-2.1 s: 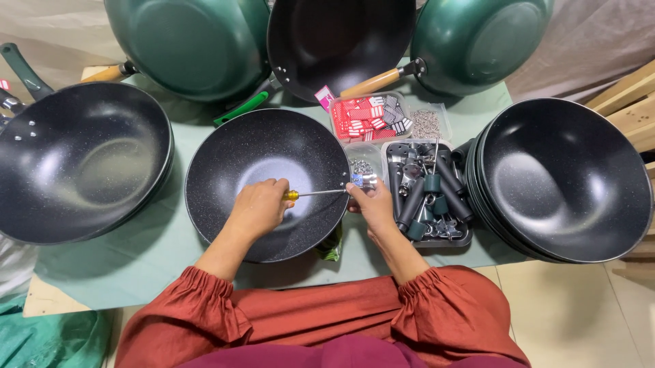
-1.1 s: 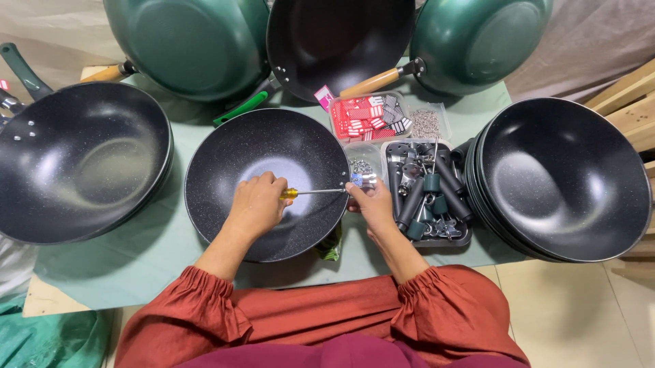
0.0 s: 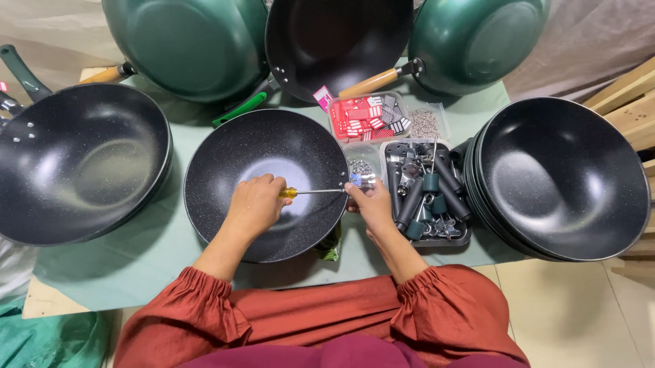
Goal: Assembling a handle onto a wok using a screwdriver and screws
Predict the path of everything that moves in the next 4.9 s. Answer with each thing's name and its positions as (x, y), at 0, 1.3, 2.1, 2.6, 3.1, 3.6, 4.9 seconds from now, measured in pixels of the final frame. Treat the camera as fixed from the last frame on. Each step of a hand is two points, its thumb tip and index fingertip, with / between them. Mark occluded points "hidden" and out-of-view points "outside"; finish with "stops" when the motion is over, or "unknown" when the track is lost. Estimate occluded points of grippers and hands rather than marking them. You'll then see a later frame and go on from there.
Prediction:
yellow-handled screwdriver: (296, 192) (296, 193) (296, 192) (296, 194) (309, 180) (365, 206) (372, 225)
left hand: (289, 201)/(281, 191) (292, 202)/(285, 189) (292, 203)/(285, 189) (287, 206)/(285, 192) (308, 194)/(304, 182) (376, 214)/(368, 198) (381, 229)/(368, 218)
right hand: (346, 184)/(359, 181) (346, 183)/(357, 181) (346, 183)/(358, 180) (346, 183)/(357, 182) (348, 184)/(357, 178) (379, 186)/(382, 170) (395, 195)/(392, 181)

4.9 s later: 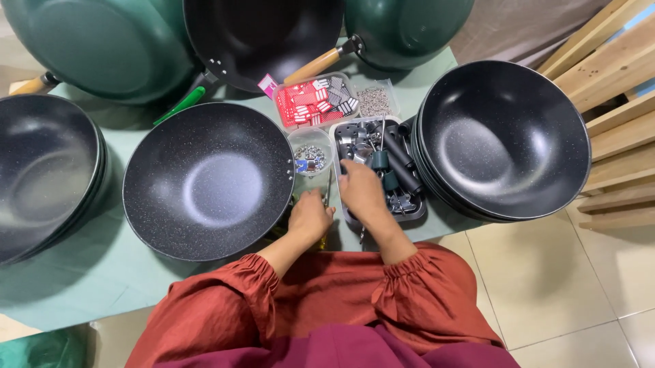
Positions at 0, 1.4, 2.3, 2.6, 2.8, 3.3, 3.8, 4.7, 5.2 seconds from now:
yellow-handled screwdriver: (326, 208) hidden (257, 222) stops
black cylindrical wok handle: hidden (343, 182) (314, 147) (284, 152) (274, 157) (266, 166) (276, 153) (282, 159) (257, 171)
left hand: (334, 210)/(321, 202) (349, 207)/(344, 197) (296, 167)/(297, 162) (268, 167)/(263, 150) (273, 175)/(259, 145) (274, 177)/(260, 153) (259, 165)/(262, 147) (285, 184)/(276, 162) (262, 181)/(261, 157)
right hand: (344, 175)/(341, 161) (345, 178)/(337, 166) (325, 157)/(301, 141) (289, 163)/(278, 142) (281, 164)/(270, 144) (261, 167)/(258, 148) (279, 140)/(288, 123) (281, 150)/(306, 120) (252, 185)/(263, 170)

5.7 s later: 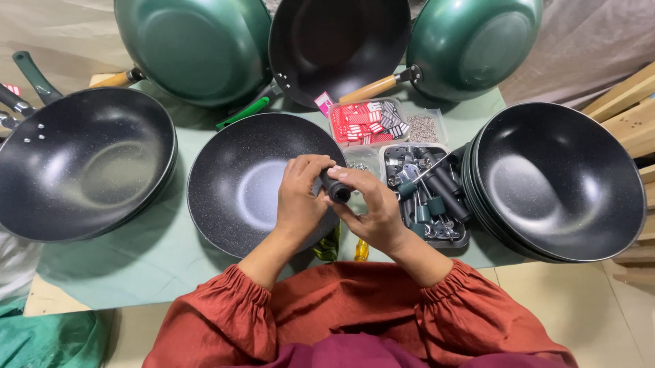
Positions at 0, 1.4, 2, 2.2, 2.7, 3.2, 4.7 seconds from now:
black cylindrical wok handle: (335, 184) (357, 194) (355, 192) (353, 186) (406, 153) (404, 155) (411, 164)
left hand: (326, 185)/(333, 166) (356, 189)/(348, 171) (357, 196)/(339, 163) (357, 199)/(344, 151) (352, 188)/(350, 166) (364, 193)/(366, 173) (364, 194)/(363, 178)
right hand: (325, 199)/(337, 178) (360, 159)/(354, 158) (359, 160)/(354, 156) (343, 174)/(344, 163) (396, 144)/(405, 140) (391, 156)/(402, 141) (392, 168)/(403, 150)

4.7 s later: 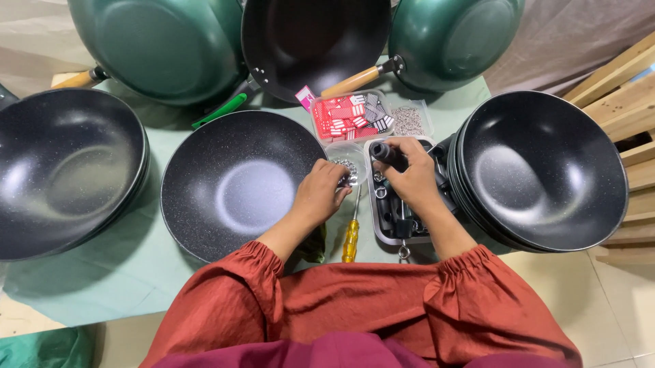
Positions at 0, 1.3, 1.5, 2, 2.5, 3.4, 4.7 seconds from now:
black cylindrical wok handle: (394, 159) (386, 179) (386, 180) (380, 182) stops
right hand: (375, 164)/(385, 145) (378, 189)/(369, 172) (377, 190)/(369, 171) (367, 192)/(359, 174) (372, 192)/(363, 173) (366, 191)/(355, 174) (366, 191)/(356, 173)

